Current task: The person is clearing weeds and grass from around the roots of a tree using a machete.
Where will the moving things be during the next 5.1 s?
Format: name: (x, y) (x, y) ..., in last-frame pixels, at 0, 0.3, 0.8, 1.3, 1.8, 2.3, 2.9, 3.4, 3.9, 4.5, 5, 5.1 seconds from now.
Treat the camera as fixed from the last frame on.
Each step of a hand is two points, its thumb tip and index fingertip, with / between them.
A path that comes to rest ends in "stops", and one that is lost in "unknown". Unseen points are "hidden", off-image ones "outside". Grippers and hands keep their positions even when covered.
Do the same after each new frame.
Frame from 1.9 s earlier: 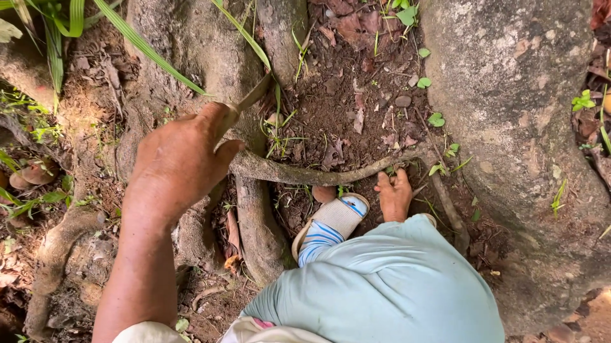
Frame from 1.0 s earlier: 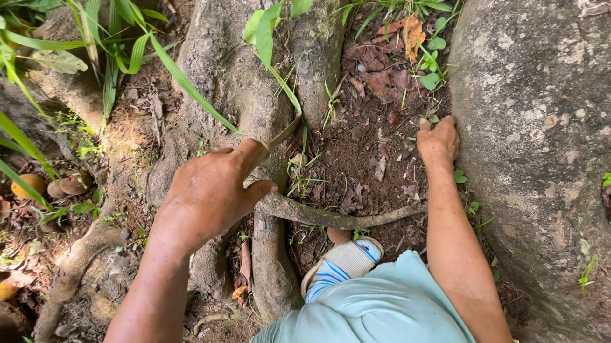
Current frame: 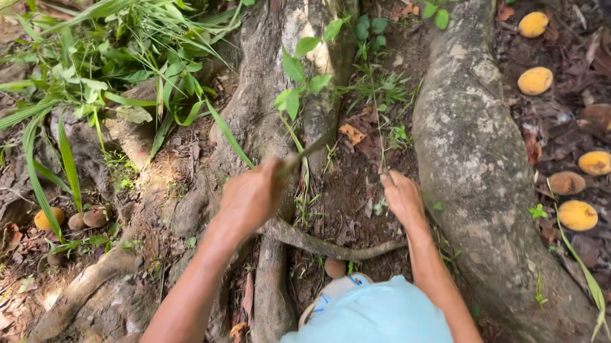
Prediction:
machete with wooden handle: (304, 153) (345, 32) (332, 137) (252, 287) (282, 305) (278, 303) (290, 255) (296, 256) (253, 268) (320, 210) (302, 201) (268, 187)
long narrow grass blade: (294, 138) (294, 138) (294, 138) (294, 138) (294, 138) (294, 138) (281, 173) (297, 269) (299, 277) stops
left hand: (281, 179)/(277, 166) (334, 96)/(323, 73) (317, 163)/(311, 156) (197, 328)/(206, 321) outside/(254, 337) outside/(254, 335) (274, 294)/(273, 286) (277, 292)/(273, 282) (203, 316)/(212, 300) (303, 236)/(302, 237) (283, 241)/(282, 231) (253, 236)/(248, 227)
right hand: (386, 183)/(386, 184) (403, 186)/(404, 184) (550, 237)/(540, 225) unknown

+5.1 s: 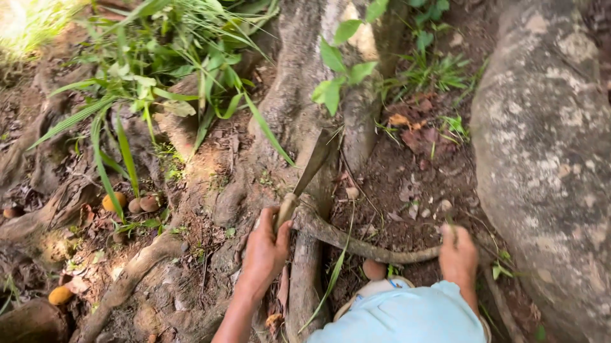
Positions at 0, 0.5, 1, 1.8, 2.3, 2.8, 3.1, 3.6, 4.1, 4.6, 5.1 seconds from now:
machete with wooden handle: (305, 176) (298, 195) (312, 140) (330, 159) (331, 162) (333, 153) (334, 145) (335, 143) (334, 140) (393, 208) (419, 201)
tall seedling with pointed green leaves: (343, 69) (367, 69) (392, 118) (438, 154) hidden hidden hidden hidden hidden hidden hidden
left hand: (289, 226)/(285, 216) (287, 251)/(284, 245) (324, 203)/(315, 196) (329, 199)/(321, 198) (324, 203)/(320, 199) (319, 186)/(316, 180) (317, 172)/(310, 156) (322, 172)/(316, 164) (316, 161)/(312, 156) (380, 239)/(372, 230) (408, 234)/(404, 226)
right hand: (444, 228)/(443, 224) (352, 96)/(350, 102) (373, 144)/(370, 144) (426, 165)/(427, 163) unknown

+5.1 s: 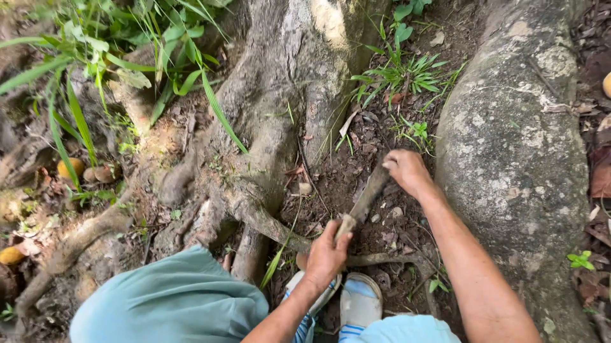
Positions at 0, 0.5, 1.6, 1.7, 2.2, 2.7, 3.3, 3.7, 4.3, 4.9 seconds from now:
machete with wooden handle: (363, 205) (390, 190) (400, 162) (401, 149) (373, 159) (333, 168) (342, 175) (352, 159) (375, 132) (384, 120)
tuft of green grass: (401, 73) (401, 73) (401, 73) (401, 73) (401, 73) (401, 73) (401, 73) (401, 73) (401, 73) (431, 105)
left hand: (345, 238)/(345, 230) (366, 216)/(369, 213) (384, 188)/(385, 183) (387, 185)/(387, 176) (358, 193)/(357, 188) (320, 208)/(319, 202) (325, 205)/(328, 202) (336, 207)/(329, 187) (360, 166)/(361, 163) (361, 160)/(366, 143)
right hand: (393, 162)/(389, 167) (424, 148)/(421, 147) (425, 120)/(419, 118) (423, 112)/(421, 111) (407, 128)/(406, 124) (428, 146)/(422, 144) (393, 157)/(400, 163) (403, 149)/(402, 157) (423, 115)/(415, 121) (424, 124)/(421, 132)

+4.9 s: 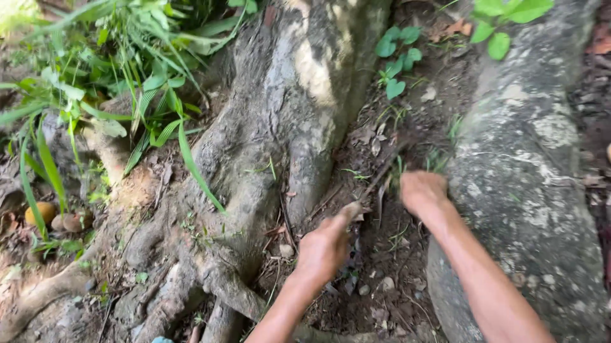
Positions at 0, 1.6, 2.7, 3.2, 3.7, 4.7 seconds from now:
machete with wooden handle: (372, 186) (389, 181) (376, 119) (386, 104) (400, 115) (405, 97)
tuft of green grass: (425, 164) hidden hidden hidden hidden outside
plant with dark heart-shaped leaves: (397, 57) (397, 57) (397, 57) (411, 54) (442, 87) (458, 85)
left hand: (347, 229)/(353, 210) (369, 215)/(370, 209) (367, 145)/(371, 142) (378, 127)/(372, 118) (381, 144)/(378, 138) (382, 128)/(380, 121)
right hand: (418, 184)/(415, 191) (608, 156)/outside (478, 168)/(521, 138) (474, 171)/(514, 145) (478, 175)/(513, 150) (484, 174)/(521, 151)

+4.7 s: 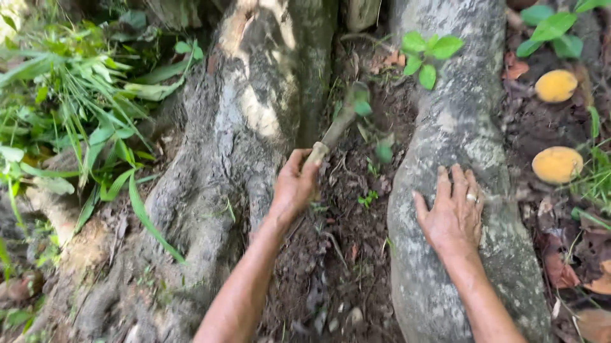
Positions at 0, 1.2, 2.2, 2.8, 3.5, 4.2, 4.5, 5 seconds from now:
machete with wooden handle: (334, 131) (359, 95) (327, 110) (305, 98) (352, 135) (369, 88) (361, 85) (384, 130)
plant with dark heart-shaped leaves: (370, 122) (383, 94) (370, 158) stops
small seedling with bright oval leaves: (427, 54) (427, 54) (427, 54) (427, 54) (427, 54) (427, 54) (427, 54) (423, 96)
left hand: (317, 163)/(316, 155) (364, 136)/(360, 139) (318, 146)/(314, 146) (304, 129)/(296, 125) (331, 159)/(327, 164) (358, 108)/(348, 106) (356, 113)/(348, 112) (350, 155)/(359, 147)

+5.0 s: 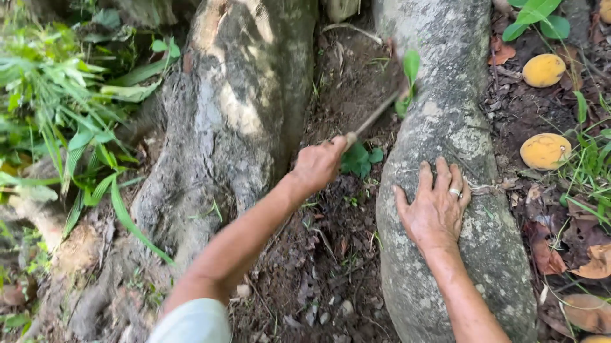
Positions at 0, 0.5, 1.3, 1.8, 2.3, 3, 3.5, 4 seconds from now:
machete with wooden handle: (370, 120) (302, 161) (316, 213) (353, 87) (370, 123) (319, 229) (290, 223) (255, 294)
plant with dark heart-shaped leaves: (360, 158) (325, 197) (327, 191) (327, 191) (327, 191) (334, 211) (340, 271) hidden
small seedling with bright oval leaves: (408, 84) (366, 219) (371, 214) (371, 214) (371, 214) (371, 214) (371, 214) (397, 271)
left hand: (336, 147)/(345, 139) (280, 164)/(271, 169) (273, 212)/(290, 207) (341, 106)/(339, 109) (324, 153)/(344, 133) (270, 279)/(289, 255) (259, 268)/(271, 247) outside/(237, 321)
right hand: (397, 189)/(426, 166) (408, 185)/(432, 163) (408, 190)/(433, 169) (404, 186)/(430, 163) (414, 186)/(434, 165) (412, 189)/(430, 168) (406, 189)/(427, 171) outside/(396, 316)

